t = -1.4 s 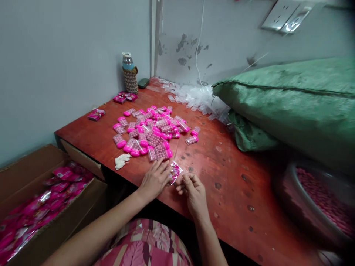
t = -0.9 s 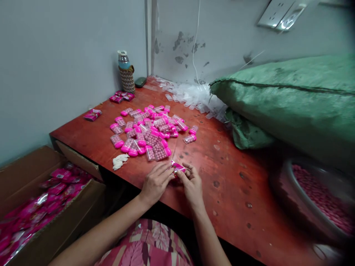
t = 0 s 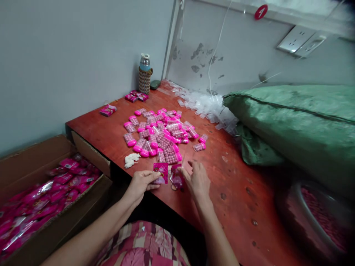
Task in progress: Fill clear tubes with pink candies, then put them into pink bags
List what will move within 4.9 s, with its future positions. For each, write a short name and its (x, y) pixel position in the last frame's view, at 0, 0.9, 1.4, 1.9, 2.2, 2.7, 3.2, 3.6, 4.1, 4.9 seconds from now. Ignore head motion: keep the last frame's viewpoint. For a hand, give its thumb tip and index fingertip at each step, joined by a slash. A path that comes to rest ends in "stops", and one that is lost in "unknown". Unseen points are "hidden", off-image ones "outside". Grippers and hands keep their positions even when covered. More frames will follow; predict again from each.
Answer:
pink printed bag: (160, 174) (159, 165) (164, 162) (172, 158) (175, 158) (178, 161) (177, 161) (179, 162) (172, 169) hidden
clear candy tube with pink cap: hidden (193, 156) (174, 172) (175, 173) (176, 171) (178, 174) (177, 174) (178, 174) (173, 175) hidden
stack of flat pink bags: (177, 177) (187, 174) (187, 174) (187, 174) (187, 174) (187, 174) (187, 174) (187, 174) (187, 174) (181, 176)
left hand: (160, 173)/(160, 176) (157, 163)/(157, 163) (161, 158)/(160, 159) (174, 162)/(172, 165) (177, 165)/(176, 171) (178, 168)/(178, 173) (178, 166)/(177, 172) (184, 171)/(181, 178) (177, 178)/(176, 185) (164, 178)/(167, 172)
right hand: (180, 167)/(188, 163) (191, 157)/(197, 159) (178, 177)/(174, 182) (176, 178)/(172, 179) (178, 177)/(173, 180) (181, 176)/(175, 180) (179, 179)/(175, 182) (181, 178)/(176, 183) (177, 180)/(177, 177) (183, 177)/(179, 180)

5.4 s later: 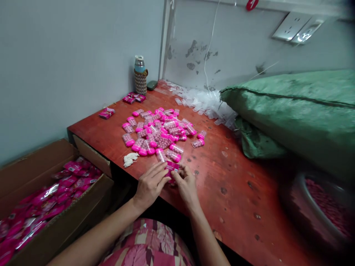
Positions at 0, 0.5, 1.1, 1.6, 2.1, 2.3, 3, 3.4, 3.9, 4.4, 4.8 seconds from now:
pink printed bag: (172, 168) (166, 169) (156, 171) (158, 164) (163, 160) (169, 161) (173, 159) (175, 160) (169, 160) (150, 162) hidden
clear candy tube with pink cap: (174, 156) (174, 156) (172, 154) (182, 155) (177, 173) (176, 174) (177, 173) (178, 172) (173, 174) (159, 168) hidden
left hand: (166, 177)/(170, 168) (167, 168)/(171, 172) (156, 169)/(156, 173) (156, 162)/(157, 164) (161, 158)/(162, 159) (166, 158)/(165, 159) (177, 163)/(177, 166) (180, 168)/(180, 171) (174, 167)/(174, 172) (153, 169)/(157, 170) (172, 178)/(172, 166)

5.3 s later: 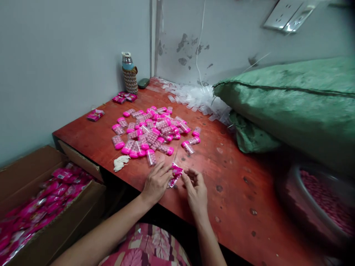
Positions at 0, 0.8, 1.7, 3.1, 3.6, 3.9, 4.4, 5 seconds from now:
pink printed bag: (176, 171) (164, 172) (166, 162) (167, 161) (170, 162) (170, 162) (172, 164) (167, 165)
clear candy tube with pink cap: (187, 148) (186, 146) (174, 175) (171, 177) (170, 178) (172, 177) (173, 178) (169, 179)
left hand: (172, 178)/(177, 174) (168, 173)/(166, 178) (168, 161)/(166, 167) (174, 172)/(173, 180) (173, 171)/(175, 177) (174, 171)/(173, 176) (173, 170)/(173, 176) (171, 175)/(173, 181)
right hand: (185, 175)/(186, 171) (185, 150)/(189, 148) (175, 180)/(171, 184) (173, 180)/(168, 184) (173, 181)/(168, 184) (174, 180)/(170, 183) (174, 181)/(170, 184) (175, 184)/(175, 179)

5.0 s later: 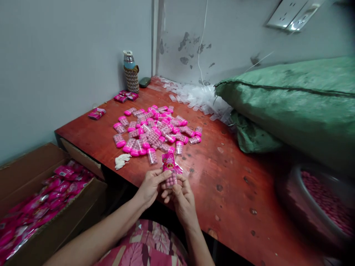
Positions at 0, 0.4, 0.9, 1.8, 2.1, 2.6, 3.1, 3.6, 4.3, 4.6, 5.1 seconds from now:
pink printed bag: (169, 164) (113, 158) hidden hidden hidden hidden hidden hidden hidden hidden hidden
clear candy tube with pink cap: (170, 177) (122, 164) hidden hidden hidden hidden hidden hidden hidden hidden hidden
pink printed bag: hidden hidden (176, 174) (166, 169) (159, 166) (153, 160) (162, 159) (167, 158) (168, 160) (164, 160) (166, 162)
clear candy tube with pink cap: (179, 148) (179, 148) (179, 148) (179, 148) (177, 147) (181, 153) (168, 174) (171, 173) (172, 174) stops
left hand: (172, 173)/(174, 180) (120, 170)/(131, 167) (172, 178)/(176, 171) (166, 170)/(168, 175) (160, 167)/(159, 170) (152, 159)/(152, 160) (163, 161)/(162, 164) (169, 165)/(169, 169) (173, 169)/(174, 177) (170, 167)/(171, 175) (172, 171)/(172, 178)
right hand: (176, 183)/(176, 177) (174, 177)/(175, 175) (184, 179)/(181, 182) (179, 169)/(184, 162) (176, 151)/(183, 149) (181, 158)/(180, 162) (167, 177)/(164, 182) (168, 178)/(166, 181) (170, 176)/(168, 184) (167, 179)/(166, 186) (168, 179)/(166, 184)

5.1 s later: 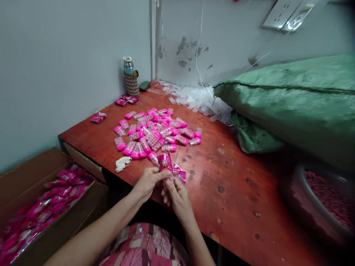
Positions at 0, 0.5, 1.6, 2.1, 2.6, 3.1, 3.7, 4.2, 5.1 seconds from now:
pink printed bag: hidden hidden (178, 173) (175, 173) (154, 167) (148, 167) (156, 162) (160, 158) (160, 158)
clear candy tube with pink cap: (169, 148) (169, 148) (169, 148) (169, 148) (166, 147) (179, 153) (167, 170) stops
left hand: (171, 172)/(171, 179) (166, 171)/(167, 180) (179, 181)/(184, 175) (174, 172)/(176, 167) (155, 166)/(155, 169) (148, 160)/(148, 164) (151, 157)/(151, 158) (158, 158)/(159, 160) (167, 165)/(167, 169)
right hand: (168, 180)/(166, 186) (171, 183)/(168, 177) (199, 179)/(197, 180) (181, 171)/(184, 165) (162, 152)/(161, 147) (174, 154)/(183, 151) (168, 175)/(165, 177) stops

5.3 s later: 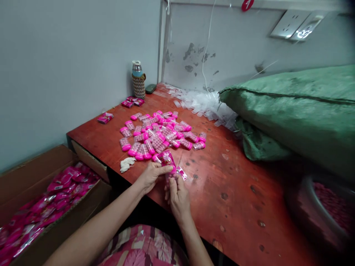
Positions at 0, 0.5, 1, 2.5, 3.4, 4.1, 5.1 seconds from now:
pink printed bag: hidden hidden hidden (178, 177) (177, 172) (159, 161) (167, 158)
clear candy tube with pink cap: hidden hidden hidden hidden hidden (192, 152) (173, 172)
left hand: (173, 169)/(173, 173) (175, 172)/(175, 177) (172, 170)/(171, 177) (172, 180)/(177, 171) (178, 178)/(179, 182) (159, 163)/(160, 162) (168, 159)/(168, 165)
right hand: (172, 178)/(169, 182) (174, 178)/(170, 182) (175, 183)/(174, 178) (193, 180)/(189, 185) (182, 170)/(182, 163) (191, 155)/(191, 152) (173, 176)/(171, 178)

